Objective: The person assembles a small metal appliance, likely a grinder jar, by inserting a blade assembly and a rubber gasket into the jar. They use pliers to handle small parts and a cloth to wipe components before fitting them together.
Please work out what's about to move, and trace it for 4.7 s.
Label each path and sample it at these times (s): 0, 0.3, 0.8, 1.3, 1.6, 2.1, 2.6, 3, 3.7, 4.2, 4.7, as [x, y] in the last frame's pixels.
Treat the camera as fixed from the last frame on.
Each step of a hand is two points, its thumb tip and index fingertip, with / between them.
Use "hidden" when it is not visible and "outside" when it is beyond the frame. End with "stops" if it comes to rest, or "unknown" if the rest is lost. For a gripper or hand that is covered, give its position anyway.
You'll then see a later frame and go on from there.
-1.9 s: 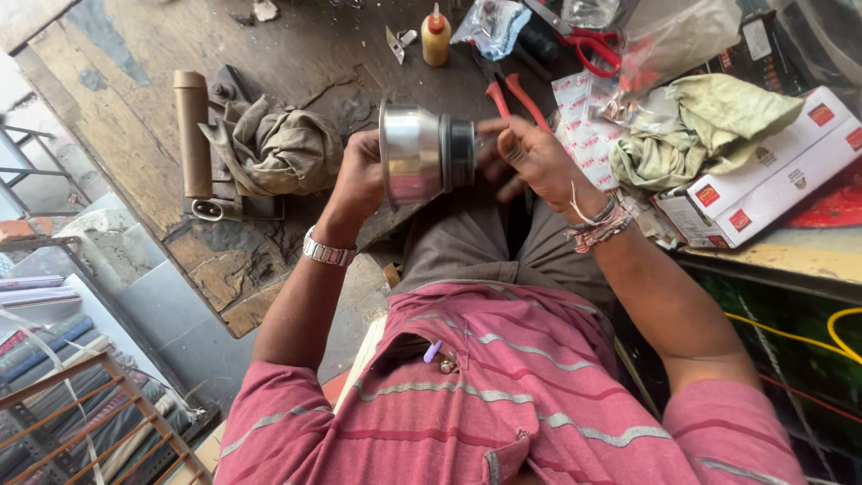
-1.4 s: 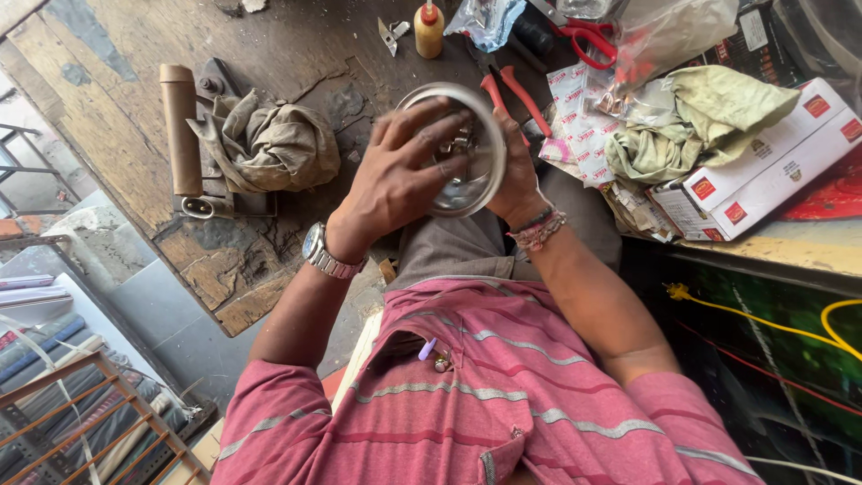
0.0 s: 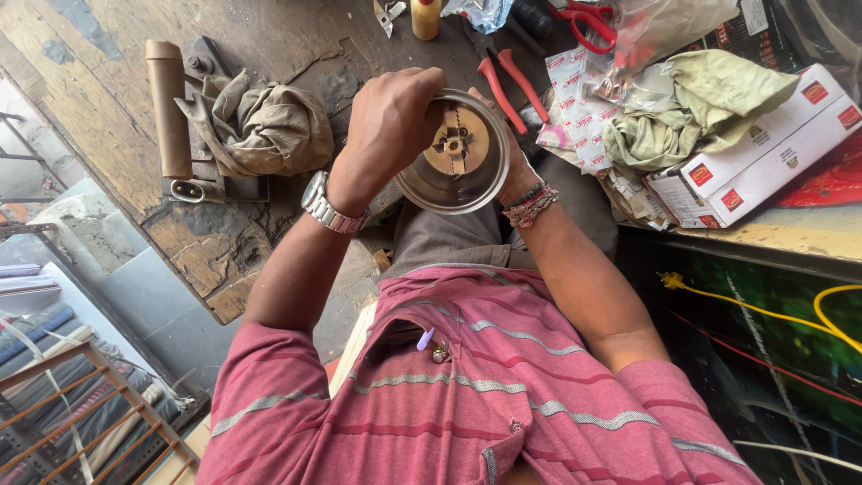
steel grinder jar with black base: [453, 152] [452, 157] [480, 141] [457, 124] [436, 169] [400, 166] [397, 158] [400, 169] [408, 142] [449, 122] [395, 143]
crumpled beige cloth: [264, 127] [264, 127] [264, 127] [384, 107] [402, 133] [386, 233] [389, 228] [404, 242] [402, 219] [298, 142] [297, 143]
left hand: [447, 102]/[438, 92] [453, 119]/[437, 107] [393, 145]/[368, 79] [392, 152]/[390, 98] [428, 191]/[445, 152] [399, 179]/[406, 141] [387, 176]/[395, 129] [398, 182]/[404, 146] [413, 158]/[414, 117] [356, 134]/[345, 97] [399, 132]/[410, 110]
right hand: [480, 92]/[442, 102] [479, 91]/[434, 114] [516, 100]/[476, 93] [508, 98]/[467, 90] [483, 165]/[451, 166] [472, 160]/[456, 132] [445, 200]/[443, 109] [446, 165]/[446, 129] [464, 125]/[456, 119] [484, 109]/[480, 96] [418, 175]/[446, 121]

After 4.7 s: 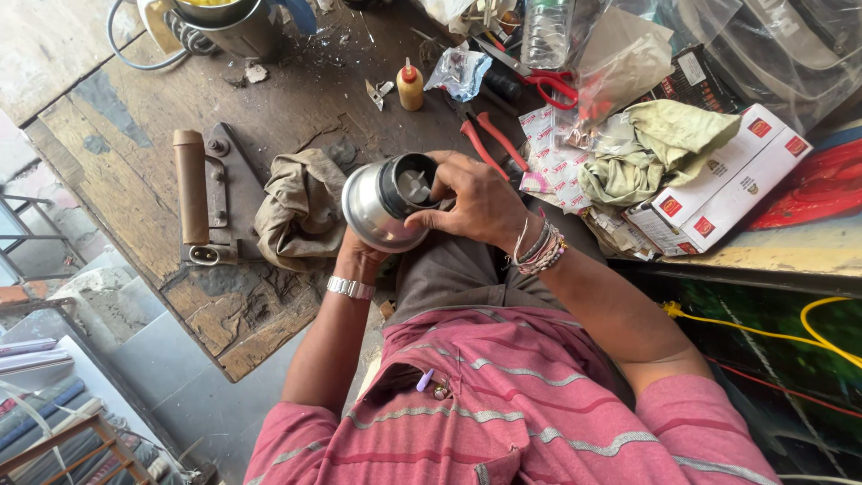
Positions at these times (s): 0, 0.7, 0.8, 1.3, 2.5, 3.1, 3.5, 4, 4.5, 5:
right hand: [412, 228]/[433, 178] [412, 199]/[425, 167] [415, 190]/[420, 161] [422, 191]/[419, 171] [424, 193]/[416, 179] [428, 190]/[419, 183] [428, 191]/[426, 179] [429, 186]/[429, 176] [429, 184]/[422, 178] [437, 181]/[430, 179]

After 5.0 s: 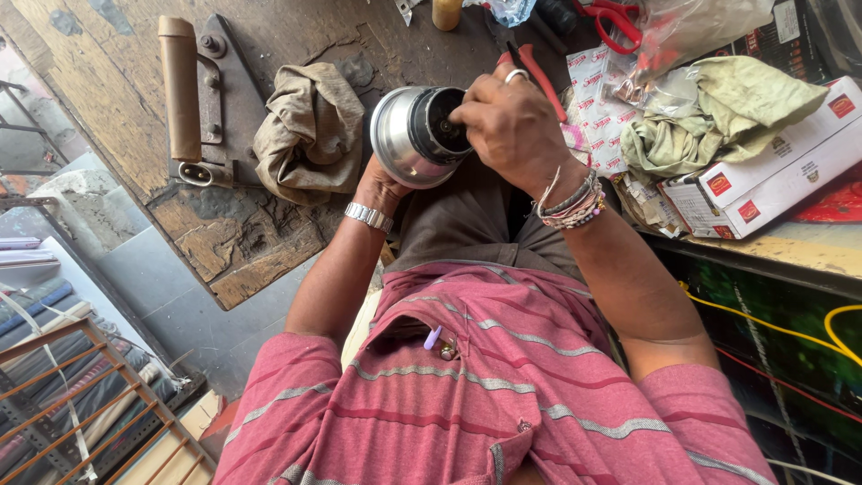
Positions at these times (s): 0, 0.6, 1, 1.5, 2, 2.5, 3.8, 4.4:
steel grinder jar with black base: [419, 136] [423, 137] [406, 157] [393, 159] [401, 151] [413, 146] [421, 142] [414, 149]
round white plastic coupler: hidden [481, 124] [469, 104] [468, 106] [466, 96] [436, 131] [444, 127] [445, 146]
left hand: [421, 120]/[434, 107] [416, 114]/[437, 106] [395, 133]/[418, 124] [381, 138]/[405, 128] [391, 128]/[414, 118] [412, 127]/[427, 113] [420, 123]/[433, 108] [420, 143]/[434, 114]
right hand: [467, 120]/[460, 116] [471, 105]/[474, 94] [485, 79]/[485, 72] [475, 100]/[484, 82] [468, 93]/[468, 84] [442, 141]/[434, 121] [499, 110]/[470, 69] [457, 166]/[448, 133]

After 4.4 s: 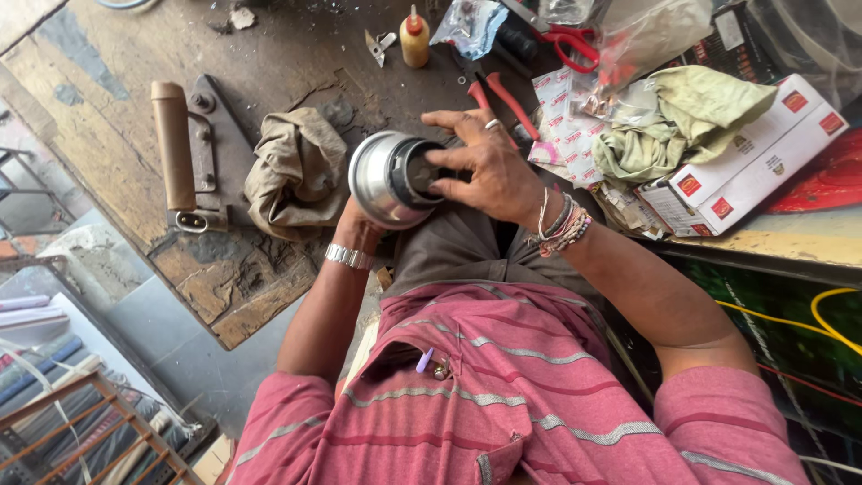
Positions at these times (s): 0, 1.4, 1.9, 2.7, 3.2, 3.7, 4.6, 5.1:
steel grinder jar with black base: [396, 179] [402, 182] [420, 167] [408, 175] [472, 142] [488, 159] [268, 64] [268, 64]
left hand: [402, 172]/[413, 145] [413, 199]/[413, 168] [420, 178]/[419, 162] [427, 179]/[427, 155] [451, 221]/[444, 167] [458, 213]/[450, 195] [293, 96]/[274, 77] unknown
right hand: [437, 192]/[425, 162] [467, 181]/[469, 166] [489, 166]/[475, 141] [463, 188]/[457, 135] [513, 137]/[484, 126] [502, 130]/[476, 117] [451, 198]/[449, 191] [422, 152]/[428, 149]

